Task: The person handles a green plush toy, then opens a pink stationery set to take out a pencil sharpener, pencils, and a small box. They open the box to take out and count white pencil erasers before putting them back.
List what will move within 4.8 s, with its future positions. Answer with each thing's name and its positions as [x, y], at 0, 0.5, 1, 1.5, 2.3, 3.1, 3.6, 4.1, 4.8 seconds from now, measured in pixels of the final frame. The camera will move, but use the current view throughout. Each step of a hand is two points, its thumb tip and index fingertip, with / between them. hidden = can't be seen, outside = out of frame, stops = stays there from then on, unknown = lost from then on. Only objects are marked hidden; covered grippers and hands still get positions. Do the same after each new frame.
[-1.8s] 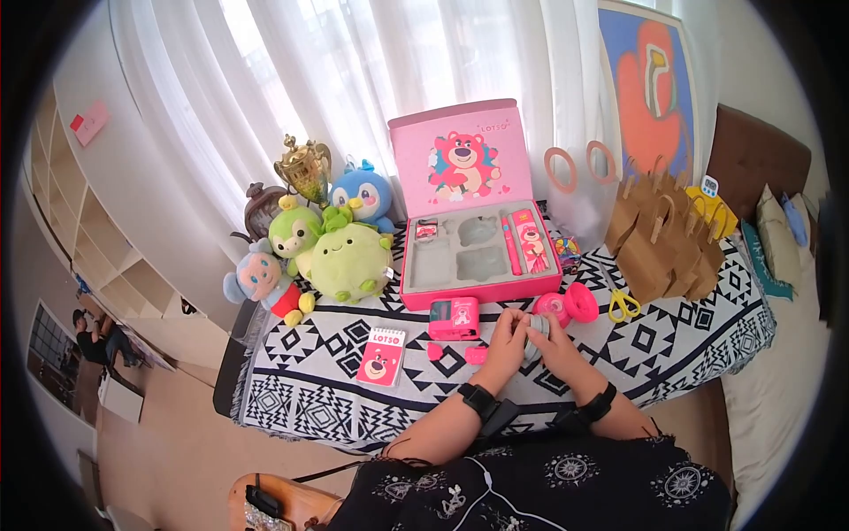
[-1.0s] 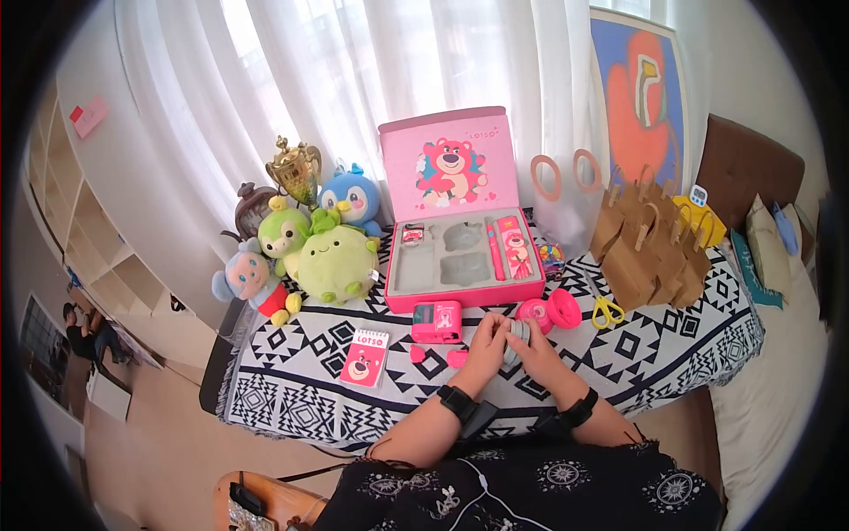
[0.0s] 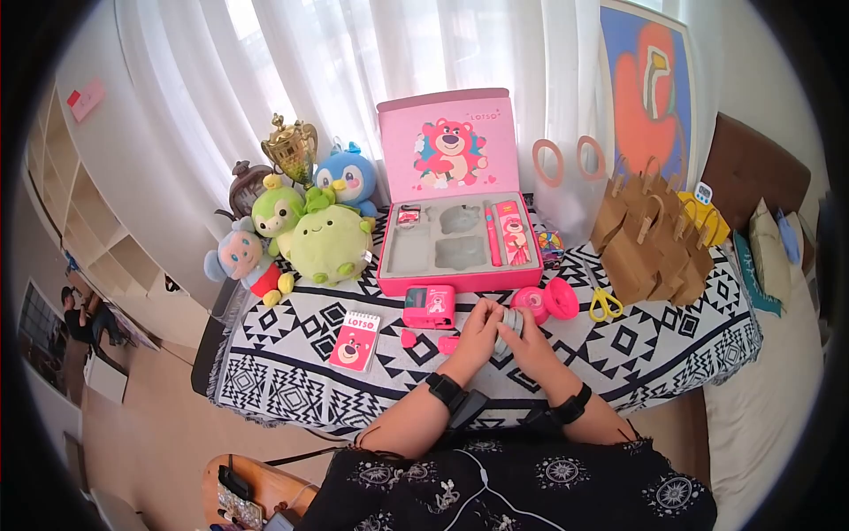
translucent grey round lid: [501, 341] [503, 342] [509, 342] [496, 317] [498, 327] stops
right hand: [499, 328]/[511, 311] [500, 327]/[511, 310] [506, 323]/[513, 313] [490, 338]/[500, 293] [525, 310]/[491, 310] [519, 305]/[493, 310] [514, 312]/[493, 312] [503, 332]/[497, 304] [493, 356]/[498, 302]

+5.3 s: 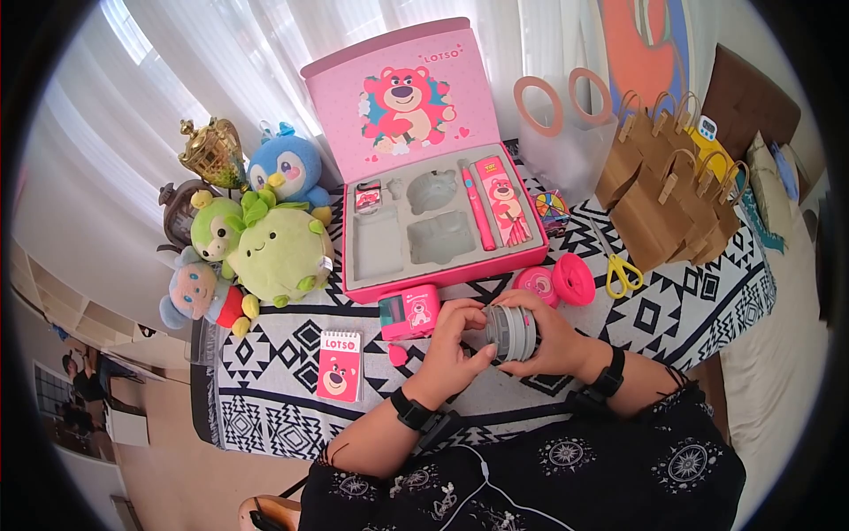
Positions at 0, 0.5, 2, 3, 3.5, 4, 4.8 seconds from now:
grey round mini vacuum body: [516, 332] [518, 322] [504, 309] [503, 302] stops
translucent grey round lid: [495, 332] [486, 324] [481, 326] [476, 326] [466, 328] stops
left hand: [493, 346]/[483, 317] [483, 338]/[469, 306] [497, 337]/[484, 290] [488, 338]/[481, 288] [483, 327]/[474, 302] [476, 323]/[471, 304] [476, 322]/[472, 305]
right hand: [502, 365]/[503, 303] [503, 357]/[507, 288] [501, 339]/[507, 277] [504, 335]/[514, 270] [512, 308]/[517, 259] [500, 243]/[496, 204] [488, 242]/[472, 221]

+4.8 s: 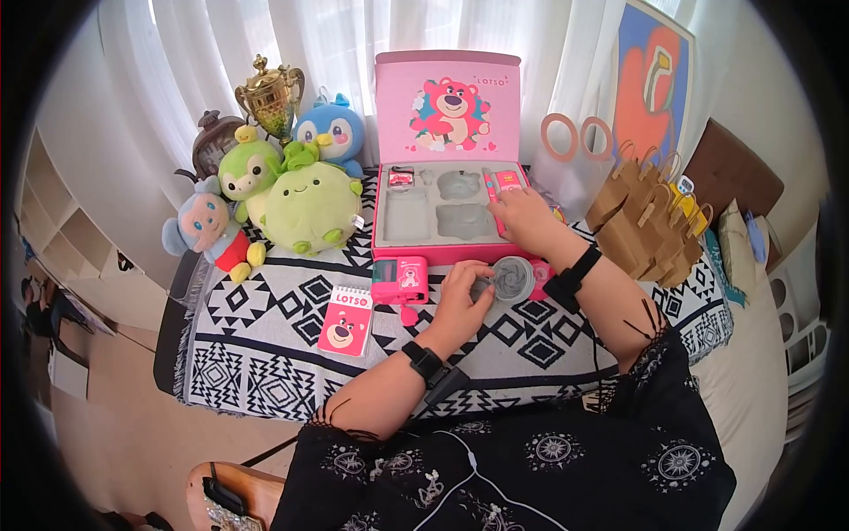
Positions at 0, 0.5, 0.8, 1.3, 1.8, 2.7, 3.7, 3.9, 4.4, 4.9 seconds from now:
translucent grey round lid: [480, 289] [480, 290] [483, 288] [487, 288] [495, 274] stops
pink electric eraser pen: [494, 202] [494, 197] [500, 191] [513, 185] [544, 229] [562, 295] stops
left hand: [491, 289]/[491, 273] [492, 289]/[491, 274] [492, 290]/[492, 275] [492, 290]/[491, 275] [493, 284]/[476, 252] [511, 312]/[517, 296] [520, 326]/[513, 315] [518, 324]/[512, 316] stops
right hand: [504, 231]/[496, 210] [509, 230]/[495, 212] [513, 221]/[505, 208] [530, 195]/[528, 183] [594, 221]/[586, 215] [529, 294]/[532, 288] [514, 309]/[521, 313] stops

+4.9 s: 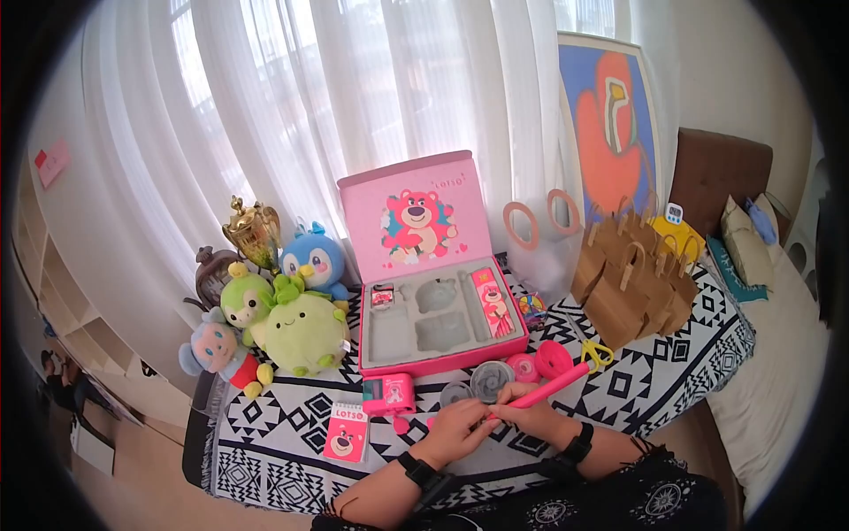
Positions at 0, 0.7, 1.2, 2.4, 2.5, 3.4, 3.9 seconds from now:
pink electric eraser pen: [545, 390] [572, 367] [547, 383] [538, 389] [538, 389] [556, 371] [517, 398]
left hand: [499, 423]/[485, 420] [488, 414]/[486, 412] [493, 415]/[490, 411] [483, 409]/[482, 407] [484, 409]/[482, 407] [498, 425]/[493, 419] [479, 410]/[472, 410]
right hand: [490, 410]/[499, 412] [522, 374]/[531, 380] [495, 397]/[503, 402] [494, 404]/[494, 410] [493, 405]/[493, 411] [513, 380]/[510, 384] [497, 414]/[498, 414]

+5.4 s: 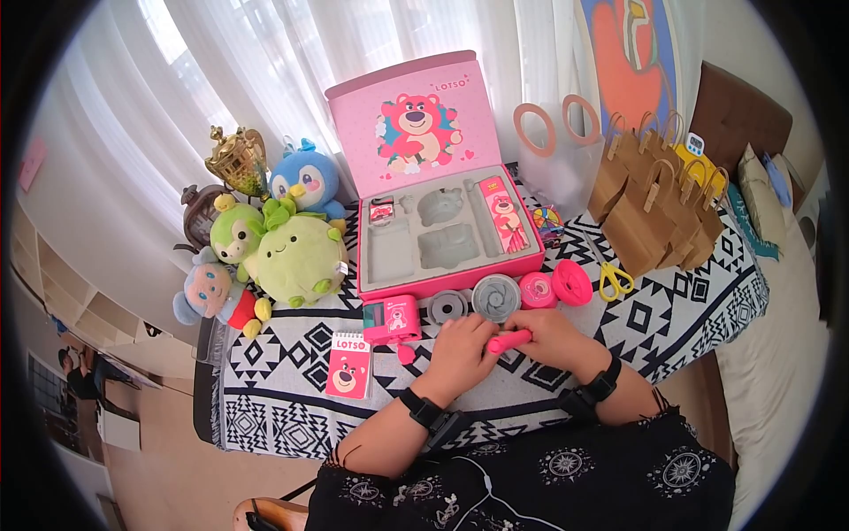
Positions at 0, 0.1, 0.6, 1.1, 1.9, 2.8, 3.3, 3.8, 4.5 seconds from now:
pink electric eraser pen: [509, 340] [501, 336] [499, 309] [510, 341] [506, 330] [514, 339] [505, 336] [462, 334] [449, 338]
right hand: [513, 343]/[511, 331] [514, 340]/[515, 327] [507, 329]/[518, 317] [510, 353]/[506, 337] [515, 337]/[520, 324] [516, 350]/[506, 339] [523, 339]/[526, 326] [511, 342]/[512, 332] [530, 293]/[534, 287]

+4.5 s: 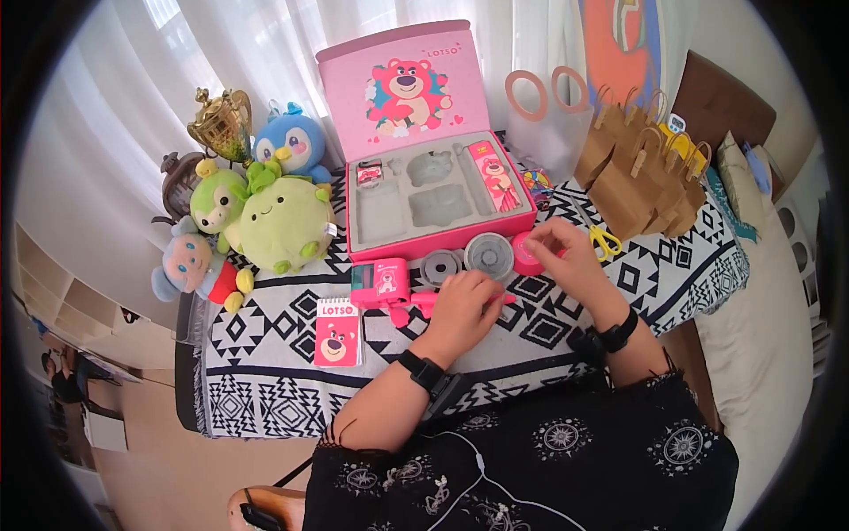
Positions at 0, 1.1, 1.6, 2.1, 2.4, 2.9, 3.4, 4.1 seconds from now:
pink Lotso pencil box: [494, 175] [494, 165] [527, 175] [501, 248] [506, 251] [511, 250] [518, 248] [555, 223]
left hand: [500, 300]/[498, 294] [496, 298]/[495, 292] [511, 299]/[505, 274] [518, 331]/[523, 314] [518, 333]/[523, 315] [515, 333]/[519, 329] [515, 330]/[520, 332] [523, 323]/[519, 325]
right hand: [529, 246]/[532, 241] [492, 183]/[506, 171] [518, 182]/[513, 182] [495, 268]/[493, 251] [487, 275]/[487, 270] [486, 280]/[491, 276] [491, 279]/[497, 278] [521, 245]/[520, 242]

